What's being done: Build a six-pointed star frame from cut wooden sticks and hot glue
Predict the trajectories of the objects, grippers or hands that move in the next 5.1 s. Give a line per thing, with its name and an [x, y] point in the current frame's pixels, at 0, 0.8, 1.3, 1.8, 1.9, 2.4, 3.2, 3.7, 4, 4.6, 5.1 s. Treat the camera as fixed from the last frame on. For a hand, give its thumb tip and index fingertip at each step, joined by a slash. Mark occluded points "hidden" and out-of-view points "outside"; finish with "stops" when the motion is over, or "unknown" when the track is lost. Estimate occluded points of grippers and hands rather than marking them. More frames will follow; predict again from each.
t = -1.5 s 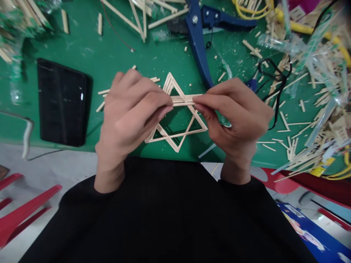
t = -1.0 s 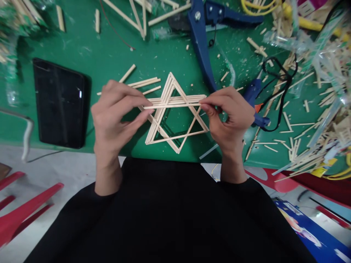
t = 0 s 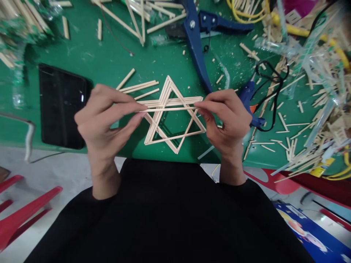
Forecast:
wooden stick: [169, 109] [171, 127] [177, 136] [179, 135] [179, 137] [178, 135] [174, 109] [174, 114] [178, 124] [177, 125] [180, 126]
left hand: [144, 113]/[152, 105] [150, 130]/[152, 128] [158, 140]/[158, 141] [155, 140]/[158, 133] [152, 136]/[156, 131] [146, 112]/[147, 107] [147, 110]/[149, 109] [150, 117]/[149, 115] [155, 128]/[154, 127] [153, 129]/[155, 127] [155, 128]/[155, 111]
right hand: [202, 108]/[192, 108] [200, 125]/[196, 125] [203, 130]/[199, 130] [206, 129]/[203, 130] [207, 129]/[204, 131] [203, 128]/[203, 129] [204, 106]/[199, 107] [202, 111]/[199, 111] [203, 120]/[201, 120] [203, 123]/[200, 122] [207, 122]/[205, 123]

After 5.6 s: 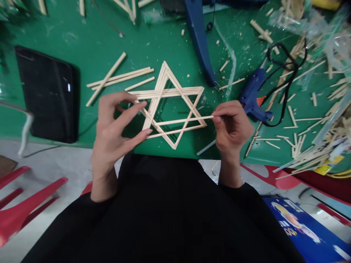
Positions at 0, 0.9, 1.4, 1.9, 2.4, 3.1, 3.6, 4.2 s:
blue ratchet cutter: [198, 15] [198, 15] [198, 15] [198, 15] [198, 15] [198, 15] [198, 15] outside
wooden stick: [184, 121] [185, 117] [182, 119] [187, 120] [187, 118] [193, 114] [174, 92] hidden
left hand: [151, 128]/[150, 101] [157, 134]/[150, 98] [153, 128]/[147, 104] [172, 143]/[175, 143] [174, 144]/[177, 141] [183, 145]/[184, 136] [162, 115]/[178, 102] unknown
right hand: [214, 115]/[212, 117] [214, 114]/[213, 114] [213, 113]/[210, 112] [202, 103]/[196, 101] [200, 93]/[193, 99] [207, 94]/[203, 97] [215, 47]/outside outside

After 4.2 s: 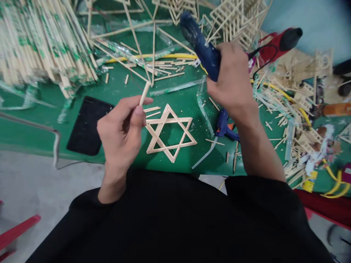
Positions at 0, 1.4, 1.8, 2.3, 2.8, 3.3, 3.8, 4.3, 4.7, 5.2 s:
blue ratchet cutter: [207, 53] [198, 72] [195, 74] [192, 74] [194, 70] [195, 69] [192, 68] [194, 69] [200, 67] [209, 63]
wooden stick: [143, 98] [184, 55] [181, 56] [178, 53] [181, 48] [180, 52] [145, 50] [134, 90] [152, 74] [157, 59]
wooden stick: [131, 113] [131, 113] [131, 113] [131, 113] [131, 113] [131, 113] [131, 113] [141, 97] [153, 78] [157, 62]
left hand: [142, 106]/[154, 103] [184, 58]/[176, 80] [180, 58]/[171, 76] [178, 55]/[169, 71] [181, 50]/[177, 66] [178, 54]/[180, 66] [150, 55]/[147, 68] [139, 93]/[136, 100] [159, 74]/[161, 74] [156, 67]/[168, 66]
right hand: [202, 80]/[205, 63] [187, 85]/[193, 95] [185, 88]/[193, 95] [187, 90]/[193, 95] [189, 87]/[195, 93] [187, 85]/[191, 93] [186, 85]/[191, 93] [187, 84]/[191, 92] [190, 83]/[194, 92] [197, 84]/[201, 90]

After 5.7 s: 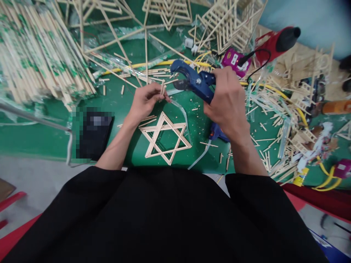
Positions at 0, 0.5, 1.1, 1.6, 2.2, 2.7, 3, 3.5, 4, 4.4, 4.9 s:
blue ratchet cutter: [201, 83] [204, 90] [204, 100] [189, 94] [187, 89] [186, 88] [187, 89] [193, 88] [219, 83] [202, 89] [200, 86]
wooden stick: [162, 91] [168, 102] [165, 111] [158, 101] [165, 80] [151, 91] [144, 97] [139, 107] [164, 89] [165, 86] [167, 81]
wooden stick: [164, 92] [169, 103] [167, 113] [159, 105] [166, 84] [151, 93] [144, 97] [155, 94] [167, 90] [167, 87] [169, 83]
wooden stick: [142, 116] [142, 116] [142, 116] [142, 116] [142, 116] [142, 116] [142, 116] [142, 116] [169, 89] [167, 85] [171, 83]
left hand: [166, 95]/[165, 96] [170, 103]/[171, 112] [168, 113]/[169, 120] [168, 107]/[170, 106] [156, 88]/[157, 95] unknown
right hand: [204, 94]/[205, 77] [205, 98]/[208, 78] [211, 108]/[209, 100] [186, 109]/[197, 112] [180, 104]/[189, 110] [181, 102]/[188, 108] [182, 100]/[189, 108] [185, 99]/[190, 109] [202, 101]/[203, 105] [200, 104]/[204, 91] [199, 100]/[205, 87]

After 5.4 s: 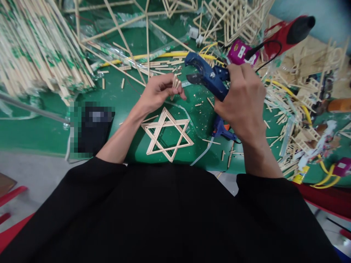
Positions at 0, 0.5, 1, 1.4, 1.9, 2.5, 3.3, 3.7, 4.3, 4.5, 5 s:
blue ratchet cutter: [212, 77] [208, 86] [206, 89] [204, 91] [186, 87] [188, 86] [191, 83] [209, 87] [224, 80] [214, 86] [213, 85]
wooden stick: [175, 83] [179, 93] [178, 95] [177, 93] [167, 78] [168, 72] [139, 111] [142, 80] [171, 83] [169, 78] [172, 83]
wooden stick: [177, 85] [180, 94] [177, 91] [174, 87] [168, 81] [168, 75] [152, 77] [144, 78] [174, 83] [171, 78] [174, 83]
wooden stick: [179, 86] [182, 96] [179, 93] [175, 89] [169, 84] [169, 80] hidden hidden [176, 83] [173, 78] [176, 83]
wooden stick: [143, 114] [143, 114] [143, 114] [143, 114] [143, 114] [143, 114] [143, 114] [152, 78] [178, 83] [174, 77] [177, 81]
left hand: [186, 88]/[177, 92] [182, 98]/[181, 101] [185, 101]/[180, 103] [184, 97]/[183, 102] [180, 81]/[166, 98] [163, 79]/[158, 90] [142, 115]/[138, 116] [151, 83]/[155, 83] [182, 82]/[184, 85] [178, 74]/[184, 77] [179, 83]/[183, 88]
right hand: [212, 92]/[218, 74] [208, 96]/[214, 85] [216, 95]/[217, 88] [219, 101]/[217, 95] [185, 103]/[192, 107] [186, 102]/[193, 106] [185, 97]/[193, 105] [192, 96]/[199, 108] [218, 100]/[221, 92] [213, 103]/[216, 90] [212, 101]/[214, 87]

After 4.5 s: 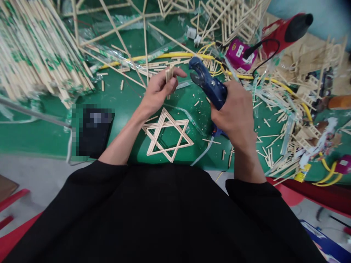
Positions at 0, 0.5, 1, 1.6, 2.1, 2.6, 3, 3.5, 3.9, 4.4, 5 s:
blue ratchet cutter: [213, 86] [212, 85] [208, 88] [216, 81] [210, 86] [207, 88] [203, 90] [189, 90] [185, 91] [185, 87] [185, 83]
wooden stick: [168, 79] [170, 84] [170, 85] [175, 84] [179, 90] [179, 93] [175, 96] [157, 95] [164, 84] [162, 77] [149, 83]
wooden stick: [169, 79] [172, 84] [173, 85] [178, 86] [181, 91] [174, 93] [168, 95] [158, 97] [165, 86] [163, 79] [150, 85]
wooden stick: [171, 79] [174, 84] [174, 83] [180, 87] [182, 92] [176, 94] [169, 96] [159, 99] [166, 88] [164, 81] [151, 87]
wooden stick: [173, 78] [175, 81] [175, 81] [181, 86] [183, 92] [176, 94] [169, 96] [158, 100] [165, 90] [163, 82] [150, 88]
left hand: [176, 75]/[182, 77] [178, 83]/[182, 89] [169, 71]/[184, 89] [185, 86]/[183, 95] [184, 97]/[185, 100] [187, 99]/[185, 104] [185, 97]/[180, 104] [178, 93]/[165, 105] [179, 90]/[162, 103] [160, 82]/[154, 93] [148, 90]/[146, 98]
right hand: [212, 103]/[215, 89] [211, 101]/[213, 87] [210, 103]/[213, 88] [213, 92]/[221, 80] [213, 90]/[219, 82] [218, 95]/[220, 85] [213, 101]/[215, 96] [187, 103]/[195, 109] [181, 102]/[192, 111] [184, 103]/[190, 106] [182, 97]/[189, 104]

